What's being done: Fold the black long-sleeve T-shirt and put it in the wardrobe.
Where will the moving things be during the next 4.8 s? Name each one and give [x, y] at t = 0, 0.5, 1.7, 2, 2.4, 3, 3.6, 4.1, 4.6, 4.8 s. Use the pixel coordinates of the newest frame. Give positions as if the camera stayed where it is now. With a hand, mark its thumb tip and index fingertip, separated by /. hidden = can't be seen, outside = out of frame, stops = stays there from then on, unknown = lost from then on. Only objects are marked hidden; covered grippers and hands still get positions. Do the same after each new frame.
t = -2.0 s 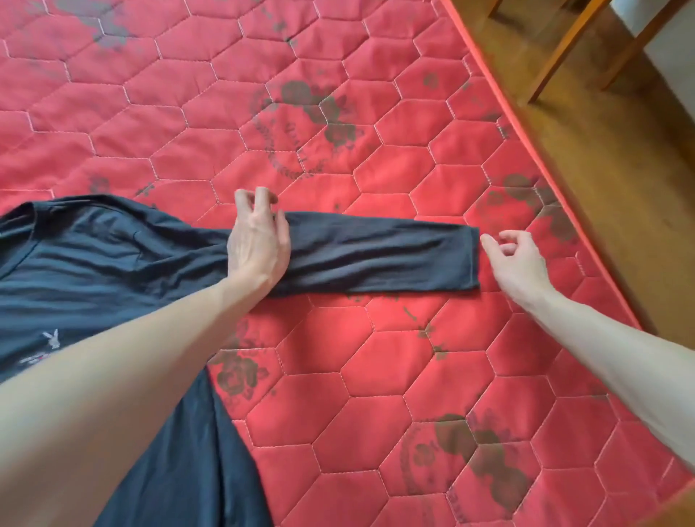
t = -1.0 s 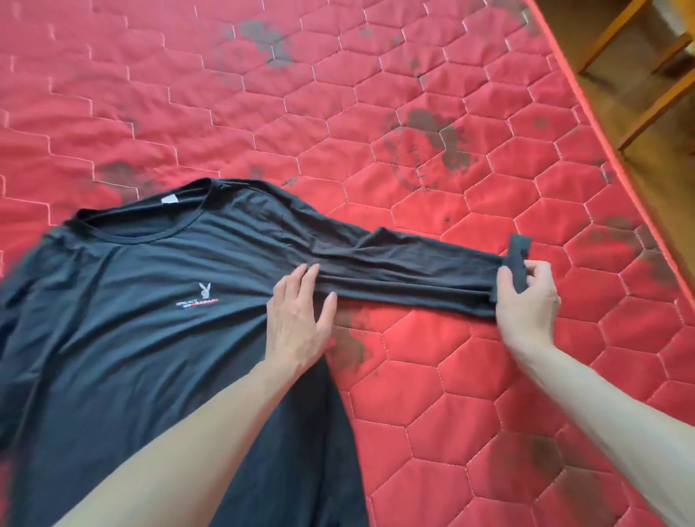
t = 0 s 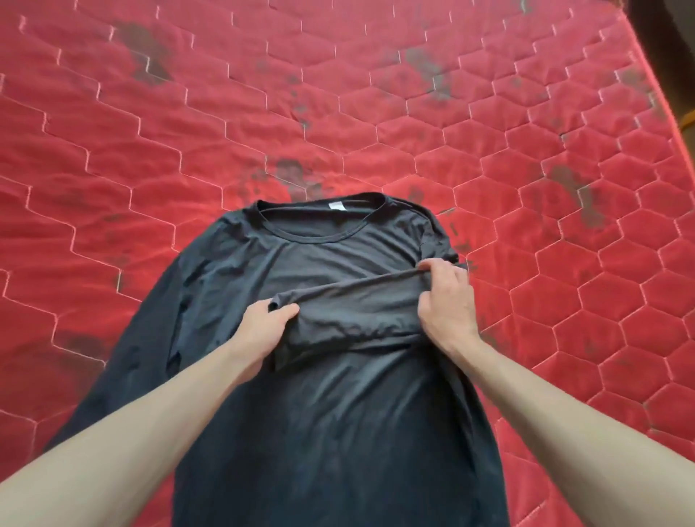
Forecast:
black long-sleeve T-shirt: [331, 375] [333, 366] [335, 357] [337, 360] [342, 363] [343, 362] [329, 372] [302, 381] [265, 414] [244, 424]
left hand: [297, 309]/[303, 308] [313, 283]/[313, 289] [225, 289]/[223, 310] [223, 291]/[220, 307] [233, 291]/[228, 309] [237, 291]/[228, 306] [144, 333]/[124, 333] [102, 388]/[96, 388] [34, 474]/[36, 464] outside
right hand: [433, 300]/[420, 272] [475, 300]/[478, 294] [474, 267]/[472, 249] [470, 267]/[464, 267] [473, 270]/[478, 281] [456, 277]/[459, 254] [326, 285]/[319, 267] [229, 264]/[233, 258] [116, 345]/[92, 322] [121, 324]/[115, 314]

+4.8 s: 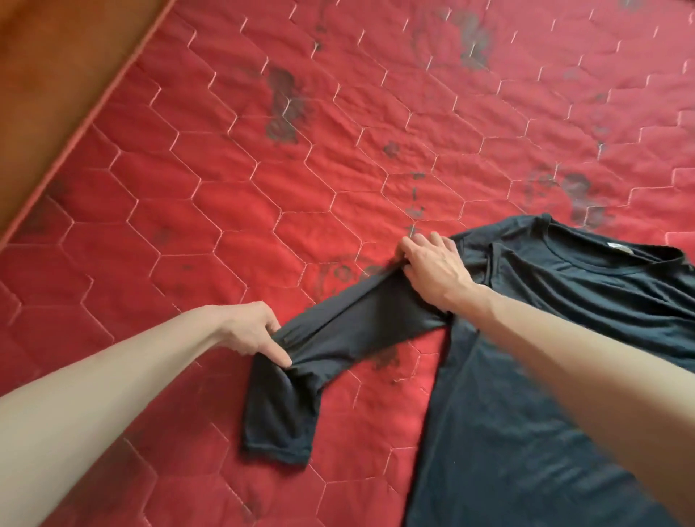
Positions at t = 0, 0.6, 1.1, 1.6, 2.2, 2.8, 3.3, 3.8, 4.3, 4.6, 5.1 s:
black long-sleeve T-shirt: [565, 407] [522, 377] [518, 367] [598, 398] [607, 423] [597, 396] [578, 394] [576, 404] [571, 418] [570, 417] [579, 421]
left hand: [292, 364]/[276, 363] [191, 284]/[157, 300] [200, 265]/[195, 301] [394, 224]/[422, 262] [529, 266]/[509, 267] [502, 246]/[486, 253] [477, 239]/[477, 223] [525, 376]/[530, 336] [480, 452]/[470, 405] [463, 469]/[429, 435] [407, 515]/outside
right hand: [410, 269]/[404, 258] [395, 261]/[396, 243] [299, 339]/[294, 280] [409, 298]/[397, 279] outside outside outside [672, 390]/outside [681, 510]/outside outside outside

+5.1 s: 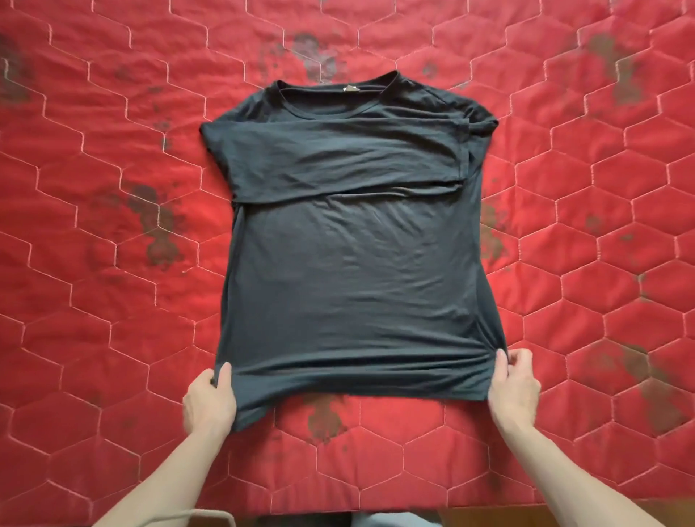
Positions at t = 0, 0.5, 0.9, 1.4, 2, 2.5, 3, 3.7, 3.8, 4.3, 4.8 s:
black long-sleeve T-shirt: [356, 250] [360, 253] [357, 241] [355, 205] [356, 200] [356, 195] [352, 190] [358, 208] [359, 214] [368, 247] [365, 207]
left hand: [222, 365]/[222, 392] [248, 391]/[234, 413] [226, 358]/[231, 367] [213, 257]/[218, 262] [265, 233]/[280, 207] [249, 183]/[245, 182] [270, 295]/[272, 273] [201, 320]/[251, 279] [205, 330]/[254, 288] [238, 315]/[245, 318] [219, 183]/[222, 188]
right hand: [503, 353]/[504, 362] [496, 367]/[502, 383] [479, 346]/[480, 353] [480, 232]/[479, 229] [452, 211]/[442, 177] [464, 175]/[468, 163] [445, 276]/[425, 246] [503, 297]/[474, 259] [509, 313]/[478, 277] [526, 373]/[503, 340] [513, 177]/[506, 183]

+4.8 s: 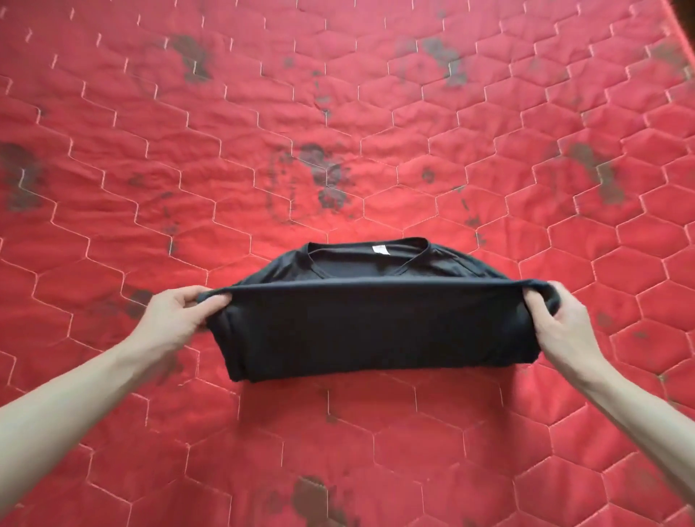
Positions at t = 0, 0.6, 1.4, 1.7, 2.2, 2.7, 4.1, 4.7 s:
black long-sleeve T-shirt: [376, 313] [375, 301] [370, 297] [373, 296] [365, 300] [344, 299] [297, 300] [300, 299]
left hand: [227, 299]/[229, 303] [223, 254]/[222, 258] [274, 315]/[265, 284] [282, 311]/[266, 282] [420, 337]/[416, 302] [356, 324]/[365, 312] [235, 304]/[226, 283] [283, 302]/[253, 273]
right hand: [526, 290]/[519, 296] [489, 240]/[499, 239] [479, 287]/[499, 265] [484, 290]/[524, 273] [474, 311]/[505, 304] [432, 298]/[445, 273] [317, 300]/[335, 268] [325, 297]/[352, 265]

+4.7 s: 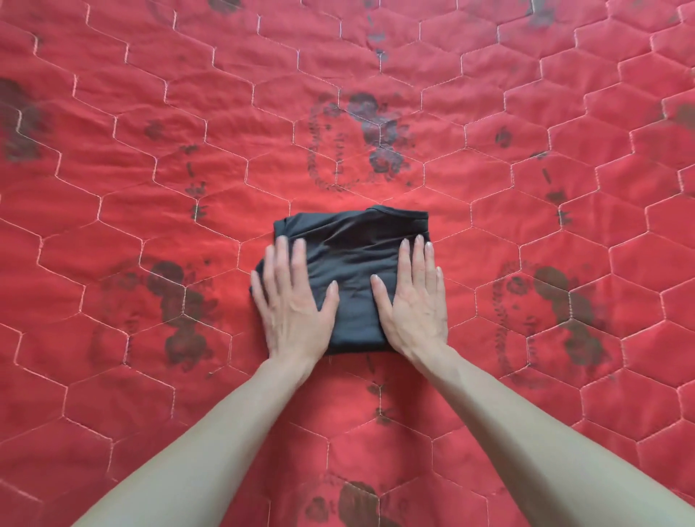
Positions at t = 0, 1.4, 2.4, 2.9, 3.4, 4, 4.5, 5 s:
black long-sleeve T-shirt: [350, 280] [347, 338] hidden hidden hidden hidden hidden hidden
left hand: [331, 283]/[295, 246] [200, 261]/[237, 247] unknown
right hand: [379, 278]/[412, 242] [484, 372]/[412, 329] unknown

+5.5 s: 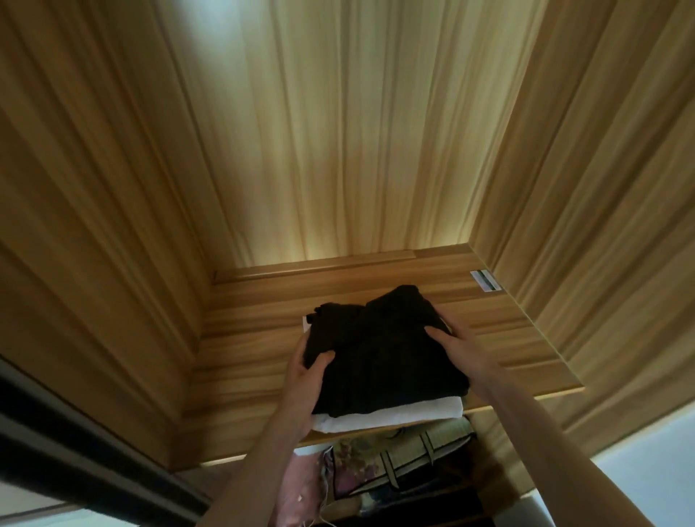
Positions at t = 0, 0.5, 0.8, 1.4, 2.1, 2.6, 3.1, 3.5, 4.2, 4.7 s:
black long-sleeve T-shirt: [383, 353] [375, 355] [374, 365] [374, 365] [374, 365] [374, 365] [374, 365] [374, 365] [374, 365] hidden
sliding wardrobe door with grey and beige panels: [38, 494] [38, 494] [38, 494] [38, 494] [38, 494] [38, 494] outside outside [41, 334] [170, 317]
left hand: [335, 351]/[321, 323] [365, 353]/[351, 323] [359, 362]/[345, 333] [247, 451]/[245, 403] outside outside outside outside outside [173, 480]/[130, 414]
right hand: [425, 324]/[422, 304] [399, 348]/[401, 318] [398, 350]/[406, 321] [318, 444]/[350, 391] outside outside outside outside [95, 495]/[162, 423] [258, 473]/[311, 399]

